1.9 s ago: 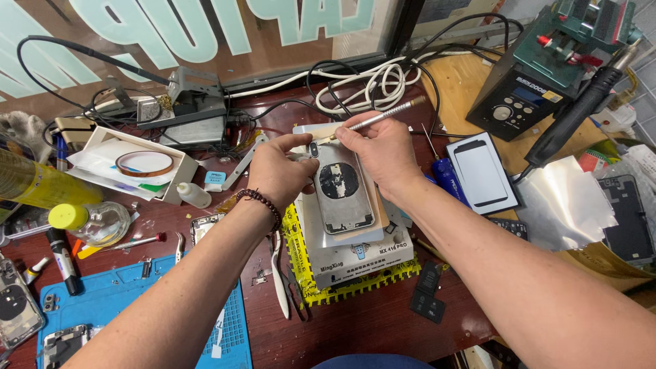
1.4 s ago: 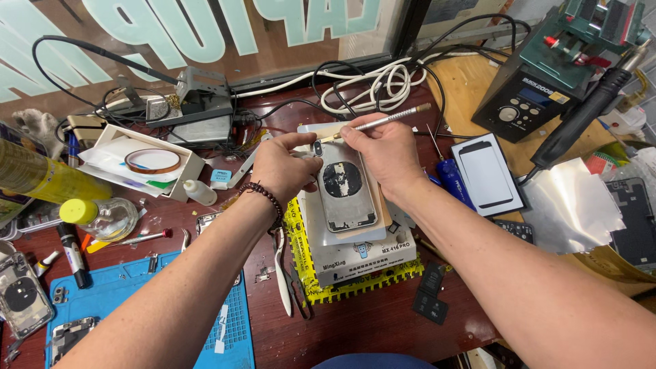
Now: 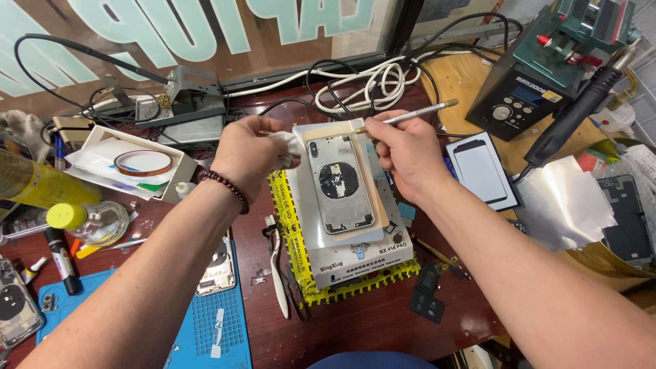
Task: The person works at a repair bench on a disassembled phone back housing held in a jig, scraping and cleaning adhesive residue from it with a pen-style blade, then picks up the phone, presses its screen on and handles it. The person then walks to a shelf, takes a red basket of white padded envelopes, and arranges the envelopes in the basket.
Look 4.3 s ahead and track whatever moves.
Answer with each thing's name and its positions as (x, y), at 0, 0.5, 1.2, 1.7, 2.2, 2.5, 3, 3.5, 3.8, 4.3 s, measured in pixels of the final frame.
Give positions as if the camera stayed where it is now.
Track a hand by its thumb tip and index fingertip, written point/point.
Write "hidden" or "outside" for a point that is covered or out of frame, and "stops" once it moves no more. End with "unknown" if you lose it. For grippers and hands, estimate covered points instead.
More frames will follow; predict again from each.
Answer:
silver pen-style blade: (406, 117) (416, 122) (403, 118) (407, 117) (381, 132) (380, 131) (380, 108) (364, 116) (403, 92) (352, 118)
crumpled white wipe: (288, 149) (334, 149) (335, 140) (329, 141) (323, 143) (326, 138) (327, 156) (322, 174) (292, 178) hidden
left hand: (289, 146)/(286, 129) (323, 161)/(321, 148) (317, 153)/(318, 146) (307, 139)/(313, 136) (307, 145)/(315, 147) (302, 143)/(315, 139) (315, 139)/(329, 147) (317, 161)/(316, 165) (292, 166)/(291, 172) (309, 152)/(309, 151)
right hand: (369, 125)/(372, 127) (376, 134)/(377, 135) (360, 132)/(362, 133) (366, 131)/(368, 131) (345, 147)/(344, 148) (349, 147)/(346, 150) (348, 124)/(347, 124) (346, 126)/(342, 130) (386, 116)/(378, 111) (349, 153)/(344, 141)

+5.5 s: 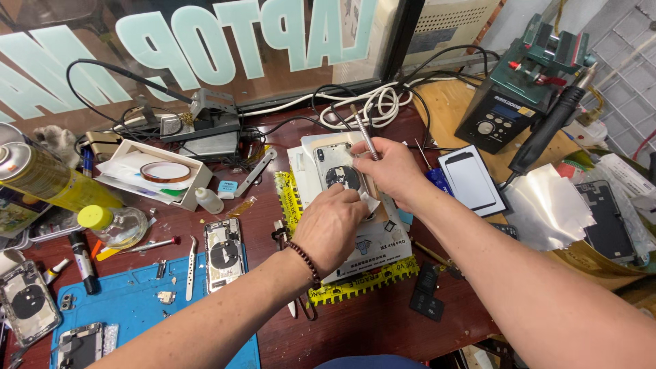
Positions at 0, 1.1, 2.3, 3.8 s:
smartphone with stripped back: (341, 178) (349, 190) (347, 182) (344, 181)
silver pen-style blade: (366, 138) (325, 133) (343, 176) (434, 197)
crumpled white wipe: (367, 203) (332, 156) (347, 192) (432, 224)
left hand: (347, 223)/(358, 220) (343, 182)/(311, 140) (339, 223)/(307, 175) (335, 222)/(315, 187)
right hand: (355, 165)/(352, 156) (327, 149)/(331, 141) (346, 189)/(352, 184) (432, 213)/(435, 214)

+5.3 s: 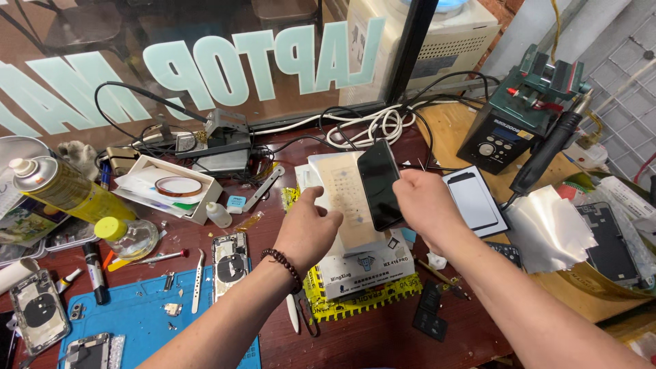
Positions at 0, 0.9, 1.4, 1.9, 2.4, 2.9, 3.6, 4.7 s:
smartphone with stripped back: (381, 186) (354, 160) (352, 164) (349, 160) (347, 163) (347, 165) (353, 163) (363, 160)
left hand: (337, 212)/(317, 185) (324, 157)/(339, 153) (324, 160)/(337, 153) (321, 156)/(335, 150) (324, 156)/(338, 153) (323, 159)/(335, 155) (335, 158)/(343, 153) (320, 168)/(324, 157)
right hand: (394, 183)/(387, 193) (383, 169)/(371, 129) (369, 187)/(370, 130) (359, 217)/(368, 127) (375, 167)/(369, 130) (379, 165)/(369, 136) (341, 204)/(354, 145) (350, 201)/(385, 137)

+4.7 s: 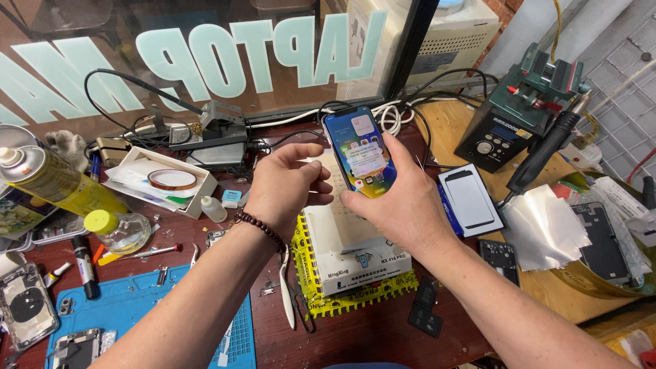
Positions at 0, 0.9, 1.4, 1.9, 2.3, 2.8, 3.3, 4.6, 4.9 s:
smartphone with stripped back: (361, 156) (330, 163) (316, 158) (318, 158) (317, 158) (321, 158) (325, 157) (307, 138) (308, 139)
left hand: (317, 163)/(322, 152) (300, 140)/(340, 150) (284, 144)/(324, 146) (287, 142)/(327, 147) (284, 142)/(327, 140) (287, 139)/(335, 138) (295, 138)/(336, 140) (313, 147)/(320, 137) (322, 157)/(324, 135)
right hand: (347, 197)/(384, 133) (329, 195)/(346, 140) (321, 200)/(335, 138) (324, 206)/(332, 155) (333, 197)/(333, 151) (331, 205)/(329, 156) (348, 147)/(329, 136) (328, 186)/(326, 133) (328, 188)/(326, 139)

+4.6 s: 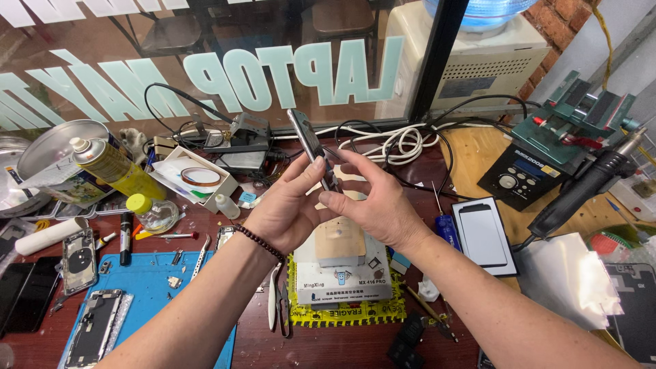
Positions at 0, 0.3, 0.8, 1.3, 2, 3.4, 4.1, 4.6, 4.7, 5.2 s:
left hand: (315, 161)/(328, 152) (321, 171)/(330, 151) (318, 174)/(327, 153) (319, 174)/(326, 154) (316, 169)/(324, 154) (326, 171)/(323, 147) stops
right hand: (324, 199)/(336, 149) (323, 201)/(333, 155) (324, 207)/(327, 169) (323, 207)/(326, 166) (322, 204)/(334, 167) (335, 201)/(339, 179) (334, 201)/(337, 173) (333, 204)/(340, 180) (333, 204)/(341, 178) (332, 203)/(341, 184)

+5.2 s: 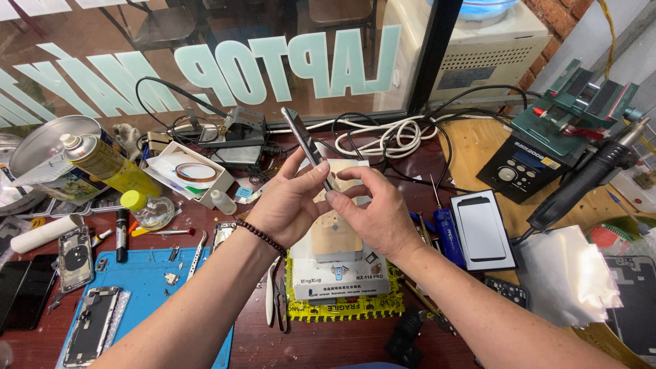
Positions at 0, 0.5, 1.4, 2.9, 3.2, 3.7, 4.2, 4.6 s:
smartphone with stripped back: (310, 151) (309, 150) (307, 153) (332, 164) (334, 164) (330, 160) (333, 160) (338, 169)
left hand: (322, 167)/(318, 141) (321, 166)/(318, 141) (314, 157)/(321, 150) (338, 179)/(342, 157) (340, 181)/(341, 159) (332, 170)/(347, 158) (339, 175)/(335, 154) (324, 173)/(318, 159)
right hand: (330, 198)/(338, 178) (331, 197)/(336, 174) (334, 200)/(338, 175) (329, 153)/(340, 123) (331, 150)/(340, 125) (339, 142)/(343, 123) (343, 144)/(338, 133) (355, 151)/(343, 150)

